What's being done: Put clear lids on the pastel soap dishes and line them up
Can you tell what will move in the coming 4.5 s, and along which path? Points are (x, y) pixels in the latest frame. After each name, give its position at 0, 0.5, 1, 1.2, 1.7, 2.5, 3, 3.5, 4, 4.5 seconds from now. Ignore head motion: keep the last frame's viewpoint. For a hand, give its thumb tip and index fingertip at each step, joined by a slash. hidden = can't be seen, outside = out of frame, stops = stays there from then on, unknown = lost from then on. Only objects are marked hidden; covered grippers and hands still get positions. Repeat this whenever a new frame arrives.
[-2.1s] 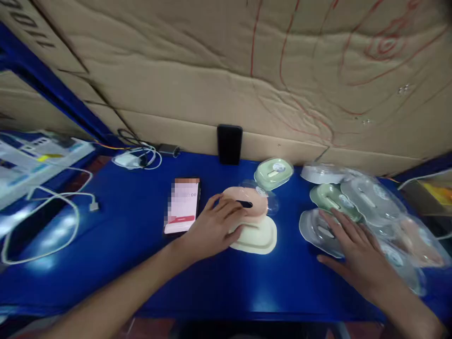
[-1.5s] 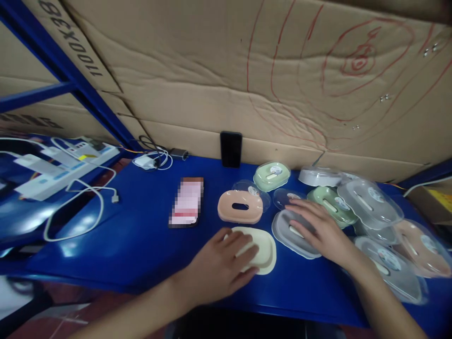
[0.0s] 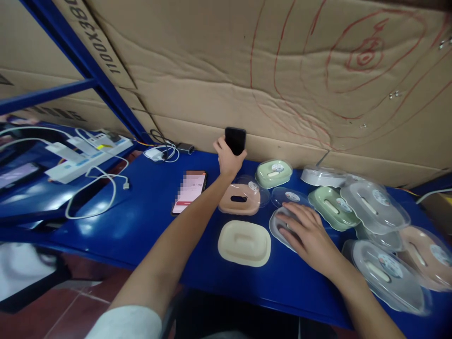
phone with lit screen: (189, 192) (189, 192) (203, 184) (223, 162) (238, 145) stops
cream soap dish base: (244, 243) (244, 243) (244, 243) (244, 243) (244, 243) (245, 242) (206, 230) (169, 210) stops
grey slotted soap dish insert: (290, 229) (289, 226) (289, 227) (290, 228) (289, 224) (282, 221) (282, 213) (267, 213) (265, 237) (265, 237)
cream soap dish base: hidden hidden hidden hidden hidden hidden hidden (263, 234) (212, 231) (207, 223)
left hand: (244, 152)/(228, 138) (212, 172)/(197, 153) (216, 173)/(205, 152) (230, 157)/(219, 132) (245, 142)/(231, 115) (244, 245)/(246, 234) (195, 247)/(205, 238) (270, 291)/(276, 260) (204, 250)/(216, 243) (251, 215)/(258, 205)
right hand: (283, 230)/(275, 218) (283, 230)/(275, 218) (283, 229)/(275, 217) (283, 228)/(275, 217) (284, 229)/(275, 217) (279, 242)/(277, 221) (283, 236)/(276, 218) (280, 235)/(268, 216) (290, 191)/(279, 176) (286, 175)/(282, 167)

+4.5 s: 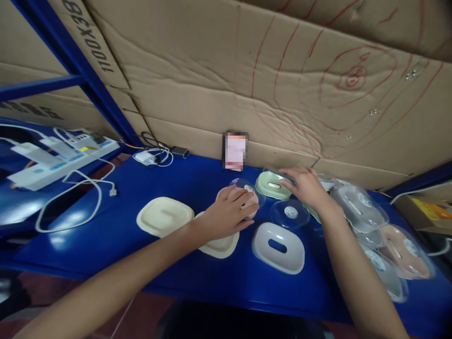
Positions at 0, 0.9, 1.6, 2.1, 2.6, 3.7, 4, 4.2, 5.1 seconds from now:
pink slotted soap dish insert: (237, 202) (217, 196) (220, 195) (216, 196) stops
grey slotted soap dish insert: (278, 248) (278, 248) (278, 248) (278, 248) (278, 248) (264, 244) (260, 234) stops
green slotted soap dish insert: (273, 185) (275, 177) (252, 178) stops
clear lid with sticker: (277, 174) hidden (261, 168) stops
clear lid with sticker: hidden hidden (291, 180) (290, 179) (300, 177) (311, 184) stops
clear lid with sticker: (329, 207) (329, 207) (329, 207) (329, 207) (329, 207) (329, 207) (329, 207) (324, 208) (320, 216)
left hand: (251, 219)/(258, 209) (239, 207)/(245, 201) (250, 222)/(250, 218) (254, 227)/(255, 221) (256, 234)/(254, 229) (253, 266)/(255, 253) (251, 256)/(254, 242) (252, 253)/(254, 239) (259, 254)/(266, 254)
right hand: (283, 180)/(278, 172) (292, 178)/(280, 171) (285, 179)/(283, 171) (285, 184)/(286, 172) (295, 181)/(290, 176) (305, 239)/(288, 221) (314, 231)/(311, 211) (322, 221)/(324, 207) (313, 225)/(318, 217)

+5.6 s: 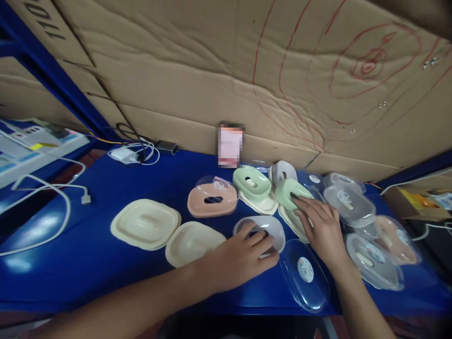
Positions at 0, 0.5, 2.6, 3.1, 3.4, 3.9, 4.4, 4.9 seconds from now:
grey slotted soap dish insert: (260, 235) (260, 235) (177, 226) (177, 203) (187, 205) stops
cream soap dish base: (194, 246) (194, 246) hidden (134, 202) stops
clear lid with sticker: (304, 274) (301, 265) hidden (226, 221) stops
grey slotted soap dish insert: (349, 204) (349, 204) (349, 204) (361, 204) (340, 204) (274, 208) (243, 207) (258, 207)
clear lid with sticker: (347, 201) (347, 201) (347, 201) (359, 199) (338, 200) (272, 203) (237, 191) (237, 191)
left hand: (267, 258)/(275, 253) (257, 254)/(266, 243) unknown
right hand: (301, 213)/(297, 202) (298, 282)/(296, 255) unknown

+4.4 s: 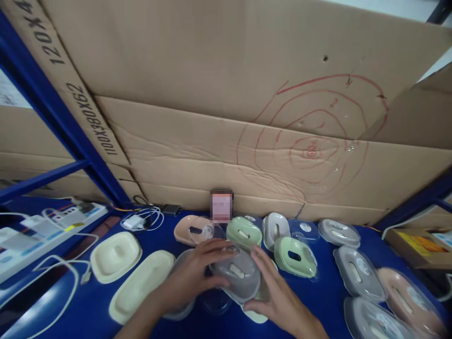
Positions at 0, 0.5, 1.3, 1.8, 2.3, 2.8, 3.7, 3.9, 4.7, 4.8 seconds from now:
grey slotted soap dish insert: (236, 273) (250, 273) (212, 241) (186, 224) (181, 226) stops
clear lid with sticker: (230, 256) (231, 254) (219, 247) (210, 242) stops
grey slotted soap dish insert: (378, 322) (378, 322) (378, 322) (379, 335) outside (216, 315) (241, 242) (237, 239) stops
clear lid with sticker: (385, 323) (385, 323) (385, 323) (381, 330) (352, 325) (250, 266) hidden hidden hidden hidden
cream soap dish base: hidden hidden hidden hidden hidden outside (150, 279) (159, 279) (162, 274) (162, 274)
grey slotted soap dish insert: (359, 273) (359, 273) (359, 273) (359, 273) (359, 273) (359, 273) (359, 273) (359, 273) (349, 308) (347, 314)
clear lid with sticker: (362, 266) (362, 266) (362, 266) (362, 266) (362, 266) (362, 266) (362, 266) (362, 266) (359, 304) (359, 311)
left hand: (228, 282)/(238, 253) (241, 299)/(253, 273) (204, 241)/(205, 232) (174, 219)/(168, 212) (200, 302)/(188, 270) (204, 335)/(186, 292) (145, 287)/(110, 273) (152, 285)/(129, 271) outside/(262, 326) outside/(266, 306)
right hand: (247, 309)/(252, 253) (257, 299)/(261, 266) (251, 301)/(245, 280) outside/(379, 307) outside/(356, 324) (252, 284)/(250, 254) (247, 259)/(237, 248) (283, 257)/(274, 241) unknown

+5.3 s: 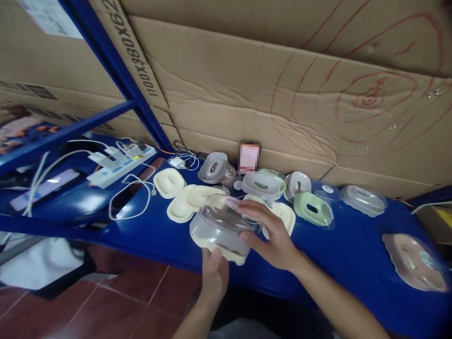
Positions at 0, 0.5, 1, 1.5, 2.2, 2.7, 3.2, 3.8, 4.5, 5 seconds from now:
grey slotted soap dish insert: (222, 231) (193, 225) (196, 224) (265, 174) (275, 172) stops
clear lid with sticker: (227, 215) (220, 175) (224, 187) (228, 199) stops
cream soap dish base: (219, 250) (192, 245) (196, 241) (214, 231) (236, 208) (252, 181) stops
pink slotted soap dish insert: (415, 263) (415, 263) (415, 263) (415, 263) (415, 263) (415, 263) (329, 256) (229, 248) (224, 231) (232, 178)
clear lid with sticker: (424, 259) (424, 259) (424, 259) (424, 259) (424, 259) (424, 259) (364, 241) (266, 212) hidden hidden
left hand: (216, 245)/(219, 222) (185, 234)/(193, 212) (188, 230)/(195, 213) (213, 242)/(211, 212) (238, 224)/(227, 202) (253, 235)/(257, 233) (291, 277)/(302, 267) (231, 267)/(237, 240) (225, 249)/(235, 230) (204, 233)/(205, 213)
right hand: (239, 240)/(235, 214) (224, 192)/(218, 180) (209, 225)/(202, 202) (267, 191)/(255, 179) (250, 224)/(243, 214) (317, 213)/(316, 197) unknown

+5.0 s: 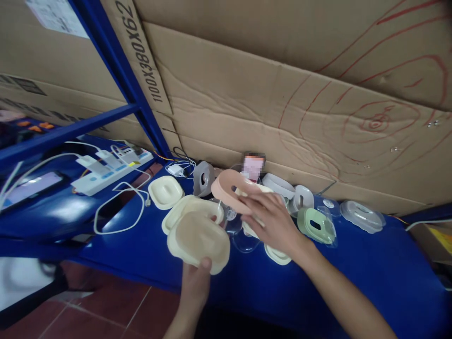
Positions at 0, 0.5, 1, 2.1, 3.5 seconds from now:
cream soap dish base: (200, 242) (204, 226) hidden (182, 190) (182, 190)
grey slotted soap dish insert: (362, 217) (362, 217) (362, 217) (360, 214) (329, 203)
left hand: (208, 255)/(206, 228) (199, 232)/(200, 220) unknown
right hand: (243, 218)/(236, 202) (211, 274)/(206, 234) (330, 208)/(326, 196) (362, 226)/(363, 217) (288, 198)/(290, 194)

